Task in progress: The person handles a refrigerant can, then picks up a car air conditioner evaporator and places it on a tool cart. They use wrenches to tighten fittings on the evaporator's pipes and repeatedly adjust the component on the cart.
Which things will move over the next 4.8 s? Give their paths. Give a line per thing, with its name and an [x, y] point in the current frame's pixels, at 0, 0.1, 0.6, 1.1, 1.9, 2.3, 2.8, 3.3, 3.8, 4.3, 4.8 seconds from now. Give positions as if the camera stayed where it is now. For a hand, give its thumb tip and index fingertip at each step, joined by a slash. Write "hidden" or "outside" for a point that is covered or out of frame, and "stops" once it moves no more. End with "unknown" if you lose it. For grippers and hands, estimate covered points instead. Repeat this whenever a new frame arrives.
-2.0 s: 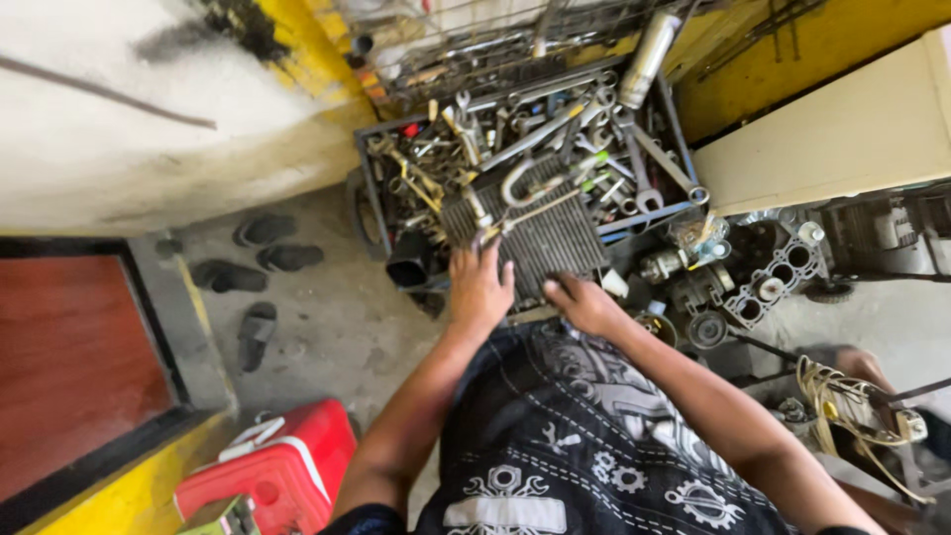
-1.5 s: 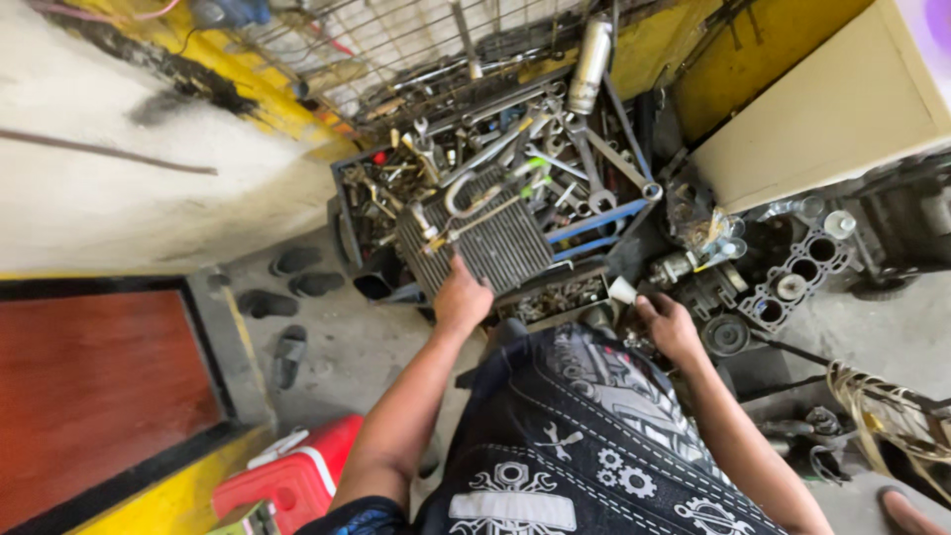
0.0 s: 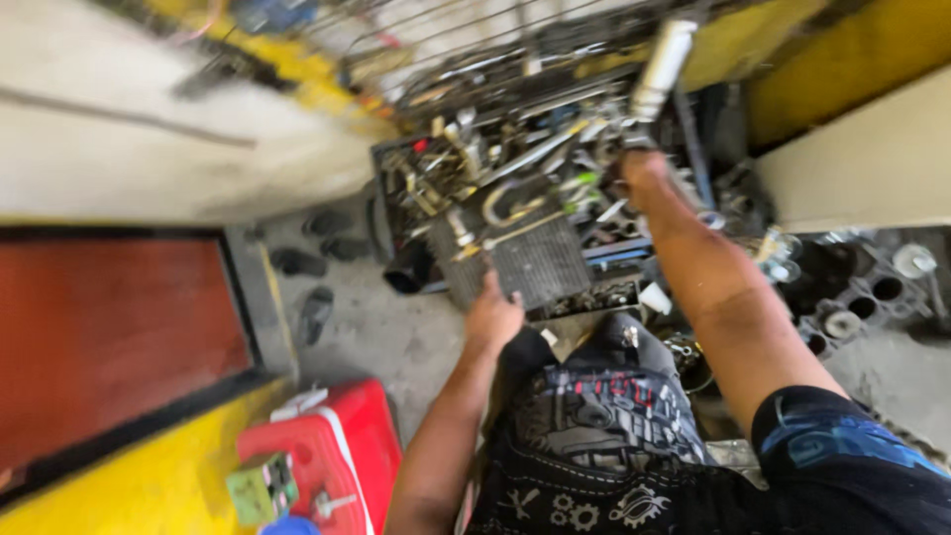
long steel wrench: [636, 149] [629, 143] [681, 164] [659, 204] [523, 254] [518, 254] [539, 260] [516, 250] [530, 268] [544, 294] hidden
left hand: [518, 294]/[488, 266] [520, 296]/[482, 261] [522, 300]/[482, 253] [524, 292]/[484, 245] [528, 290]/[489, 239] [523, 295]/[492, 240] [528, 285]/[493, 240] [531, 274]/[502, 241] [524, 272]/[496, 238] [526, 277]/[517, 280] [508, 266]/[502, 275]
right hand: [614, 135]/[610, 138] [590, 134]/[599, 133] [745, 115]/[745, 114] [661, 196]/[646, 224] [527, 275]/[525, 238] [514, 264]/[516, 244] [538, 262]/[546, 257] [521, 274]/[531, 249] [522, 276]/[546, 273] [535, 294]/[541, 304] [525, 295]/[532, 296]

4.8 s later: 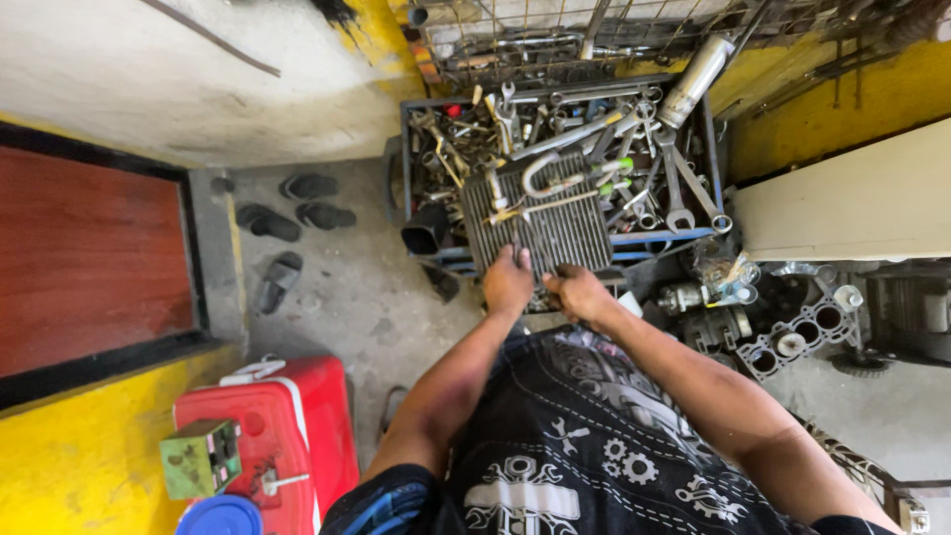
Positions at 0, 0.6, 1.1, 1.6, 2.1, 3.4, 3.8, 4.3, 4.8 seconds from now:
left hand: [527, 245]/[517, 254] [529, 225]/[521, 237] [559, 236]/[525, 249] [552, 243]/[525, 255] [551, 230]/[528, 255] [539, 219]/[535, 257] stops
right hand: [542, 274]/[545, 278] [544, 274]/[548, 286] [543, 279]/[547, 293] [550, 286]/[549, 295] [545, 281]/[555, 286] [577, 238]/[586, 234] [597, 257]/[602, 245] [579, 205]/[588, 200] [578, 258]/[579, 243]

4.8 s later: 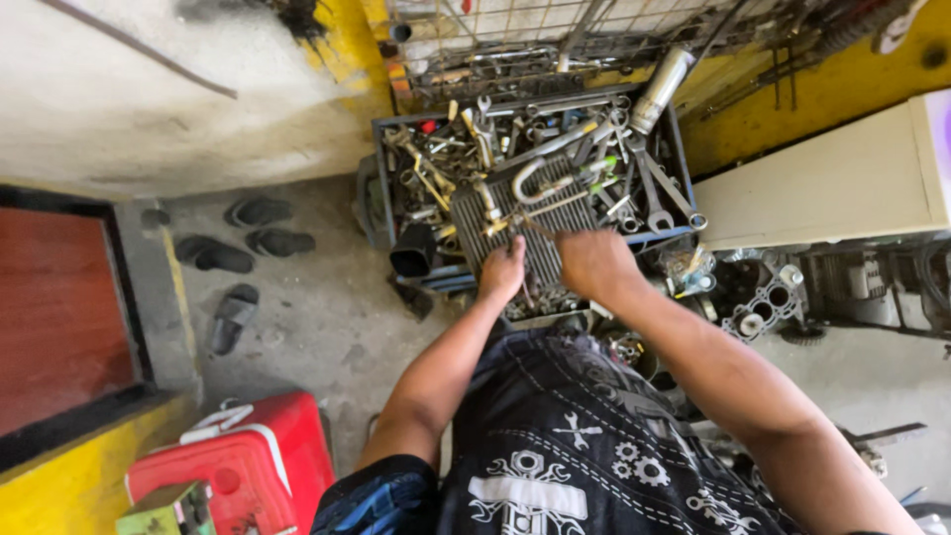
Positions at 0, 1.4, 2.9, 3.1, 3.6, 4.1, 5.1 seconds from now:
left hand: [526, 226]/[522, 259] [502, 279]/[493, 289] [509, 222]/[485, 210] stops
right hand: [573, 265]/[572, 251] [561, 238]/[554, 220] [515, 211]/[519, 235] [510, 220]/[516, 232] [508, 215]/[508, 220] [510, 212]/[505, 218] [510, 219]/[507, 206]

